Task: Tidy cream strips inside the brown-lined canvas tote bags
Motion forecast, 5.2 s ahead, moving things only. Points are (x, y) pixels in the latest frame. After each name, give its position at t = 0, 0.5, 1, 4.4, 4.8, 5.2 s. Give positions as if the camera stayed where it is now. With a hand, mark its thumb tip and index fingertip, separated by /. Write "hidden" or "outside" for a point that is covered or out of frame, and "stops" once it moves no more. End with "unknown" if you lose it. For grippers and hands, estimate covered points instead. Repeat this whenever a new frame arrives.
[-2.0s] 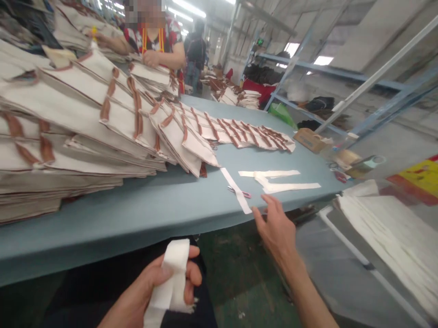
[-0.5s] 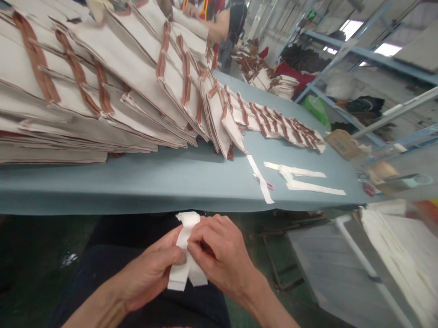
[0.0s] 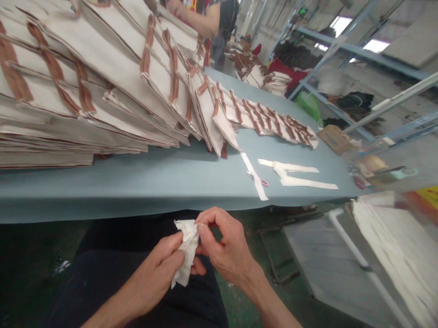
bunch of cream fabric strips: (185, 250) (181, 259) (176, 271) hidden (188, 226) (219, 192)
cream fabric strip: hidden hidden hidden (238, 185) (240, 185) (251, 180)
right hand: (204, 225)/(202, 235) (224, 201)/(226, 213) (204, 237)/(201, 248) (243, 187)/(242, 189) (232, 196)/(227, 197) (243, 189)/(239, 203)

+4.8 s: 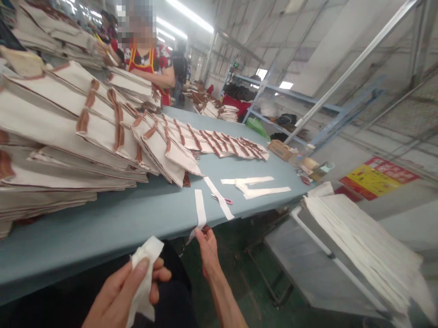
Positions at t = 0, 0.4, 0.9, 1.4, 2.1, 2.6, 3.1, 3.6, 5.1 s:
bunch of cream fabric strips: (144, 281) (181, 228) (194, 211) (194, 197) (190, 208) (178, 216) (174, 218) hidden (160, 250)
cream fabric strip: (201, 215) (209, 208) (215, 204) (216, 203) (212, 210) (202, 216) (216, 197) (222, 161) (224, 195)
left hand: (154, 252)/(163, 262) (188, 206)/(193, 211) (195, 193)/(202, 196) (196, 176)/(200, 180) (194, 195)/(202, 197) (177, 205)/(186, 202) (177, 207)/(184, 203) unknown
right hand: (198, 227)/(195, 229) (207, 217)/(206, 232) (215, 217)/(212, 230) (215, 216)/(212, 215) (219, 229)/(218, 228) (199, 226)/(191, 232) (213, 192)/(216, 203) (219, 160)/(219, 162) (185, 261)/(179, 267)

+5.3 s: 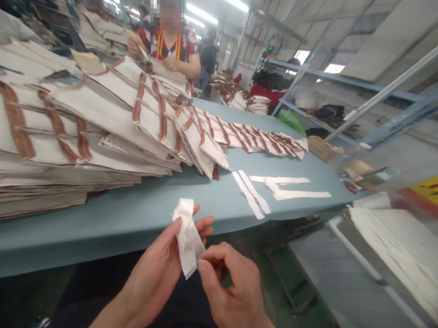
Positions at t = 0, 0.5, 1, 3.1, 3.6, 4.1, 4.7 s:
bunch of cream fabric strips: (188, 237) (180, 245) (179, 267) hidden hidden (205, 230) (224, 198)
cream fabric strip: hidden hidden (199, 227) (237, 157) (228, 185) (232, 191) (235, 185)
left hand: (180, 220)/(193, 210) (171, 238)/(194, 230) (190, 248)/(200, 256) unknown
right hand: (203, 260)/(200, 268) (186, 257)/(184, 274) (212, 235)/(213, 252) (254, 135)/(248, 143) (250, 170)/(246, 184) (242, 187)/(239, 201) (247, 184)/(242, 196)

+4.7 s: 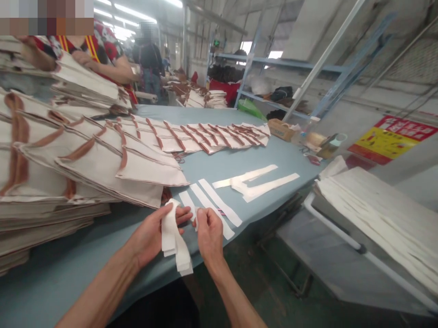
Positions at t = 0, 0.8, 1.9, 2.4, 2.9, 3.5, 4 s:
bunch of cream fabric strips: (173, 237) (162, 242) outside outside hidden hidden outside
cream fabric strip: (191, 209) (196, 219) (193, 233) stops
left hand: (175, 206)/(184, 209) (169, 213)/(178, 216) (29, 311)/(83, 265) outside unknown
right hand: (200, 208)/(197, 224) (201, 250)/(199, 259) outside outside unknown

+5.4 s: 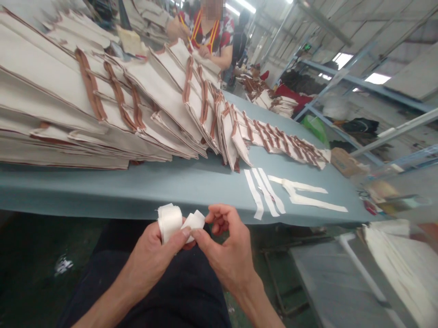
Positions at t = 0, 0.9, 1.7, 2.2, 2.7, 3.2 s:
bunch of cream fabric strips: (172, 225) (173, 233) (172, 230) (183, 235) (180, 244) (190, 240)
cream fabric strip: hidden hidden hidden (195, 230) (208, 226) (219, 216)
left hand: (194, 230)/(189, 239) (194, 223)/(190, 240) (177, 208)/(183, 212) (201, 218)/(198, 223) (192, 219)/(201, 241) (198, 248)/(207, 245)
right hand: (197, 229)/(206, 215) (193, 228)/(197, 233) (183, 265)/(179, 276) (195, 242)/(200, 240) (206, 225)/(204, 234) (232, 204)/(228, 212)

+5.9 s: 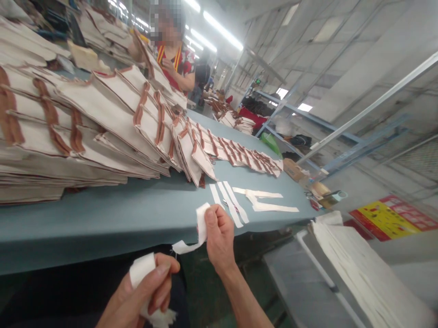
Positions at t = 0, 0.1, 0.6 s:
bunch of cream fabric strips: (146, 284) (142, 276) (142, 266)
cream fabric strip: (200, 234) (198, 246) (187, 245)
right hand: (210, 206)/(205, 226) (208, 210)/(202, 232) (197, 220)/(185, 249)

